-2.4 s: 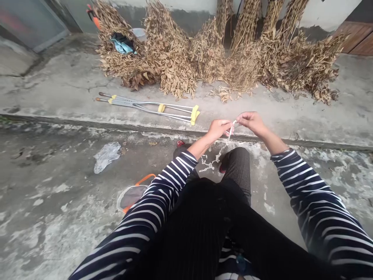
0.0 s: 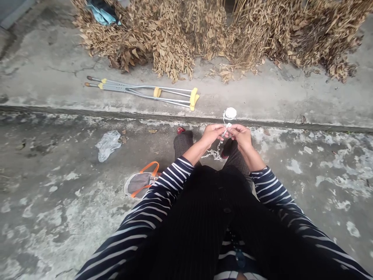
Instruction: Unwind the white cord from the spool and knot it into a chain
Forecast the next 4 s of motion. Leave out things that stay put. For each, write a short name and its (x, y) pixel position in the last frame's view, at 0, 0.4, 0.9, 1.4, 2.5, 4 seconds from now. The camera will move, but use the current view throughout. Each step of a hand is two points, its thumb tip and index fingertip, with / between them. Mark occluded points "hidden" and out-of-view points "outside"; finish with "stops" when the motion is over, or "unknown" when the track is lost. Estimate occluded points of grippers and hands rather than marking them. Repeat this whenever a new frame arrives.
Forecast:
left hand: (228, 128)/(228, 130) (228, 131)/(228, 132) (230, 133)/(227, 135) (229, 137)/(229, 137) (228, 133)/(228, 133) (226, 129)/(224, 131)
right hand: (226, 127)/(229, 130) (228, 126)/(230, 129) (230, 125)/(232, 125) (228, 128)/(230, 125) (232, 124)/(234, 123) (227, 124)/(231, 124)

